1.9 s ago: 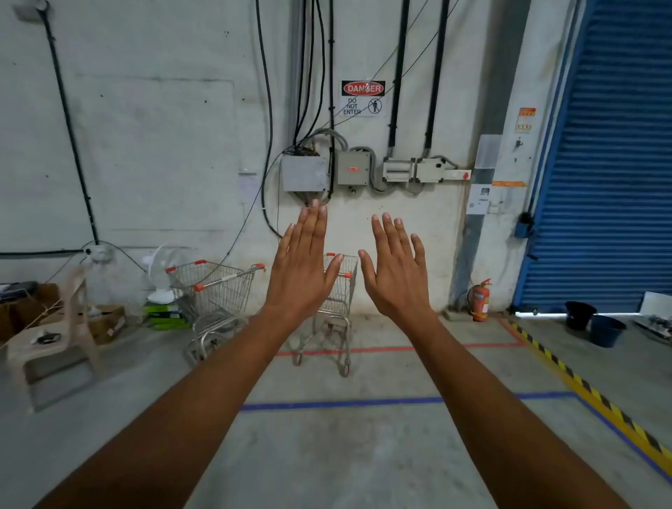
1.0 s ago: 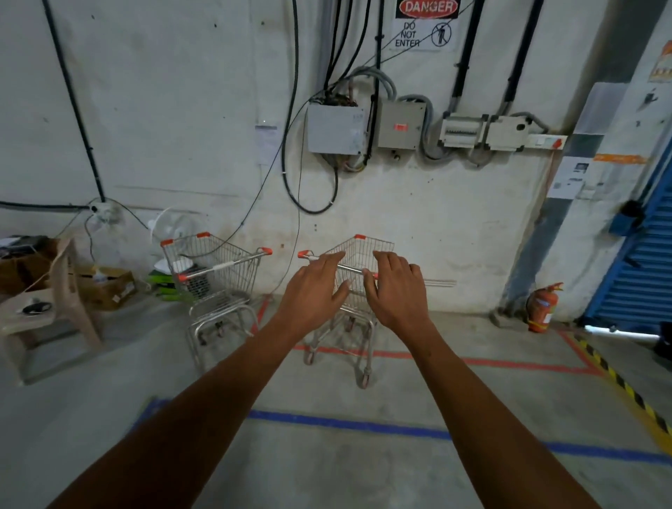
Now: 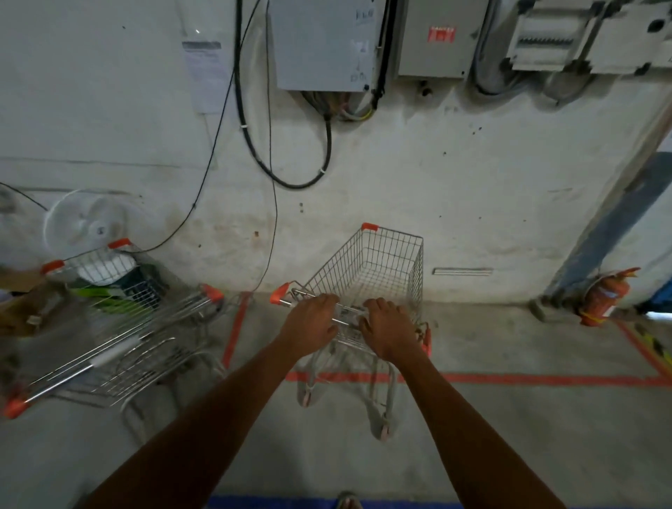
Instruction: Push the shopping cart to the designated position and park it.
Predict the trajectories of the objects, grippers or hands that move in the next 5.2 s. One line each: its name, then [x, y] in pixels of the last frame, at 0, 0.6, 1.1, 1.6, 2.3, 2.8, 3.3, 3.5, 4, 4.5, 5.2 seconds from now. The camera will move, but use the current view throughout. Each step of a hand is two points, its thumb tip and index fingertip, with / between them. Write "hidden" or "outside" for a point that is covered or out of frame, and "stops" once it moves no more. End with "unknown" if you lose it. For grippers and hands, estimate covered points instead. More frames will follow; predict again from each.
metal shopping cart with one red front corner: [362, 289] [371, 274] [366, 276] [371, 286] [404, 334] [441, 363] [468, 346] [467, 351] [407, 380] [283, 430] outside
left hand: [332, 330]/[336, 304] [344, 329]/[338, 324] [335, 331]/[330, 326] [354, 351]/[345, 346] [456, 408]/[444, 415] [514, 410]/[506, 423] [534, 378]/[531, 389] [532, 391]/[532, 402] [470, 404]/[474, 417] [372, 455]/[378, 462] outside
right hand: [358, 316]/[367, 307] [361, 332]/[372, 334] [365, 337]/[374, 342] [381, 355]/[392, 354] [475, 387]/[472, 379] [516, 380]/[500, 373] [517, 347]/[502, 343] [504, 341]/[491, 337] [442, 354]/[432, 349] [355, 386]/[346, 380] [136, 474]/[130, 468]

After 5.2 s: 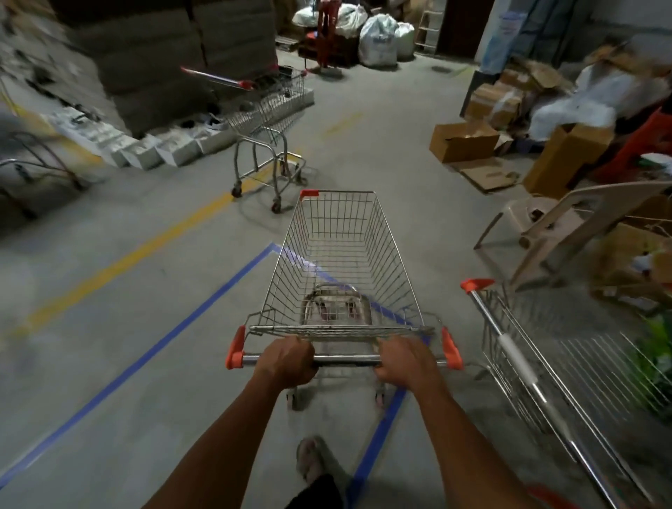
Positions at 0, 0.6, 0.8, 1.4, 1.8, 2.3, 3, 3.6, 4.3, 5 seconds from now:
metal shopping cart with one red front corner: [338, 268] [311, 180] [304, 166] [289, 120] [258, 107] [219, 100] [146, 91] [56, 103] outside [24, 120]
left hand: [316, 362]/[307, 364] [323, 249]/[317, 253] [328, 225]/[323, 228] [315, 178]/[311, 182] [288, 162]/[285, 168] [262, 145]/[259, 155] [197, 132]/[196, 138] [125, 137]/[125, 144] [62, 148]/[64, 157] [66, 129]/[74, 136]
right hand: [375, 364]/[384, 360] [367, 240]/[370, 236] [362, 209]/[365, 206] [337, 162]/[336, 160] [305, 145]/[304, 145] [270, 130]/[267, 131] [195, 121]/[192, 121] [119, 128]/[115, 129] [31, 143]/[25, 147] [26, 137]/[20, 143]

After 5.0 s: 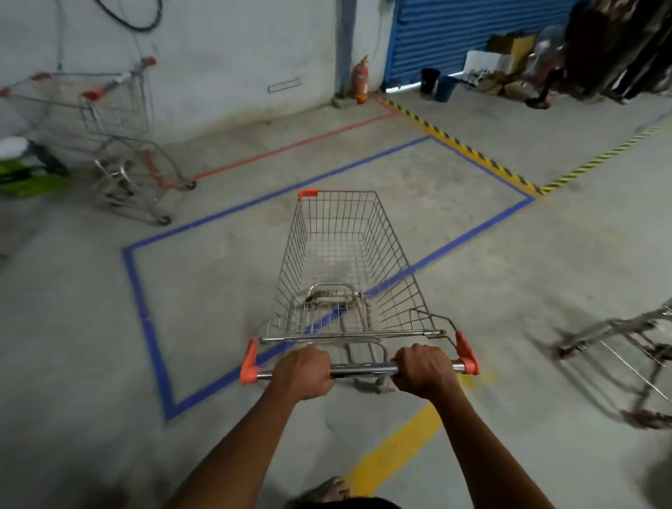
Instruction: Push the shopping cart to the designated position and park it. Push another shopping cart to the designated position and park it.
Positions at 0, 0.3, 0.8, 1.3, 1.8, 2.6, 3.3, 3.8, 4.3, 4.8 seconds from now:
metal shopping cart with one red front corner: [341, 273] [316, 291] [281, 337] [239, 341] [196, 309] [149, 249] [151, 240] [148, 258] stops
left hand: [330, 377]/[320, 372] [335, 431]/[320, 420] outside outside [200, 443]/[185, 449] [113, 304]/[106, 310] [108, 291]/[102, 296] [116, 246]/[106, 248] [182, 191]/[176, 190] [74, 257]/[65, 257]
right hand: [394, 367]/[404, 364] [397, 413]/[404, 393] [421, 466]/[426, 448] [366, 463]/[374, 447] [263, 397]/[273, 388] [170, 278]/[182, 272] [159, 264]/[176, 261] [136, 251]/[159, 245] [190, 192]/[199, 196] [120, 254]/[110, 250]

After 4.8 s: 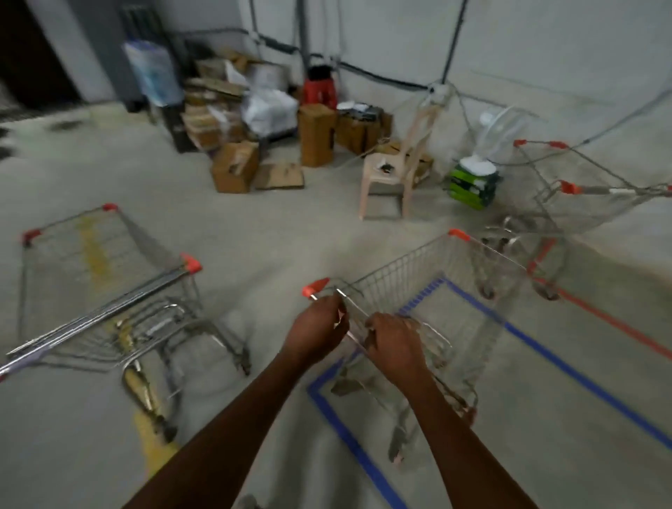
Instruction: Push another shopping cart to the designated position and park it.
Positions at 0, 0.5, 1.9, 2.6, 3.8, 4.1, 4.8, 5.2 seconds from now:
metal shopping cart with plain chrome handle: [105, 289] [105, 289] [85, 265] [105, 307] outside outside outside outside
left hand: [345, 318]/[343, 312] [122, 341]/[117, 341] [98, 320]/[90, 331] [57, 401]/[48, 403] outside outside outside outside
right hand: [374, 340]/[372, 332] [190, 332]/[183, 326] [115, 313]/[128, 300] [81, 404]/[98, 396] outside outside outside outside

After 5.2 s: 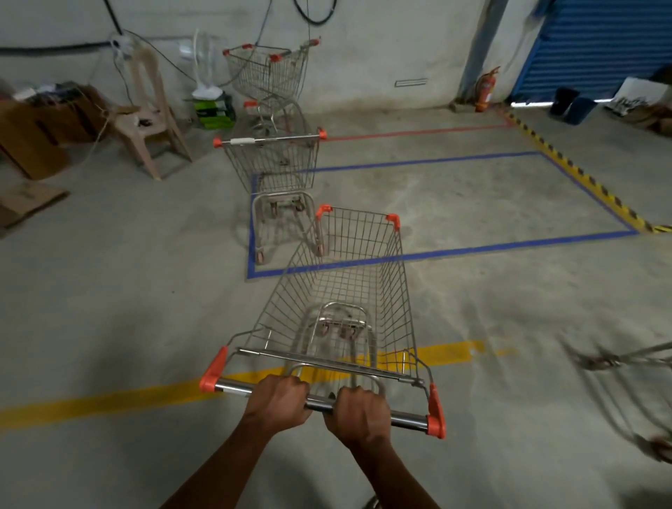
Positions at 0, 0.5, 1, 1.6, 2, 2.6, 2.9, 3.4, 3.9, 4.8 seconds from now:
metal shopping cart with plain chrome handle: [341, 299] [367, 273] [383, 239] [380, 201] [373, 178] [364, 158] [362, 153] [356, 152] stops
left hand: [309, 406]/[296, 400] [352, 344]/[341, 336] [399, 286]/[391, 284] [401, 215]/[395, 215] [399, 176]/[391, 179] [384, 147]/[378, 150] [376, 138]/[369, 140] [371, 134]/[366, 136] [369, 136]/[364, 138] [365, 135]/[360, 137]
right hand: [331, 402]/[343, 405] [373, 342]/[381, 343] [419, 277]/[429, 279] [421, 210]/[429, 211] [416, 175]/[421, 175] [400, 145]/[407, 147] [392, 136]/[397, 138] [387, 132]/[393, 133] [385, 134]/[390, 136] [381, 133]/[387, 134]

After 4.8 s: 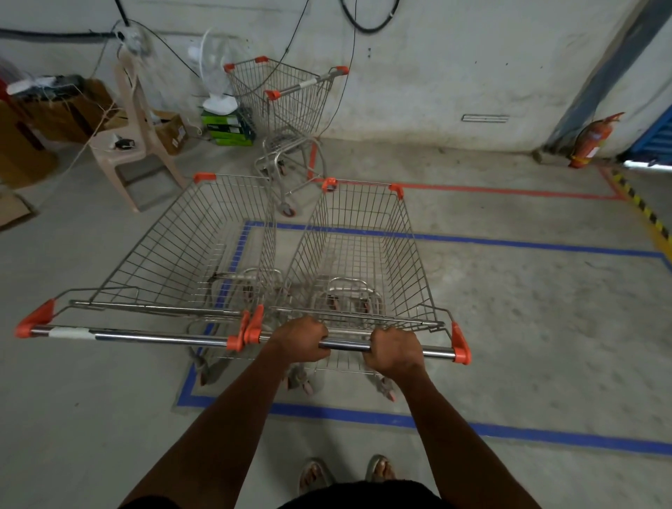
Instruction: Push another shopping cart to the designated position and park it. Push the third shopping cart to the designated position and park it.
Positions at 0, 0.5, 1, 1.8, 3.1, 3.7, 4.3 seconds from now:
metal shopping cart with plain chrome handle: [357, 262] [358, 263] [356, 263] [312, 267] stops
left hand: [328, 347]/[320, 344] [326, 349]/[320, 343] [333, 353]/[322, 349] [487, 269]/[480, 266] [461, 127]/[455, 124] [416, 87]/[412, 87] [357, 58]/[350, 55]
right hand: [364, 348]/[378, 347] [362, 349]/[377, 349] [355, 350]/[374, 350] [498, 289]/[497, 288] [485, 126]/[479, 121] [430, 80]/[423, 78] [371, 61]/[362, 56]

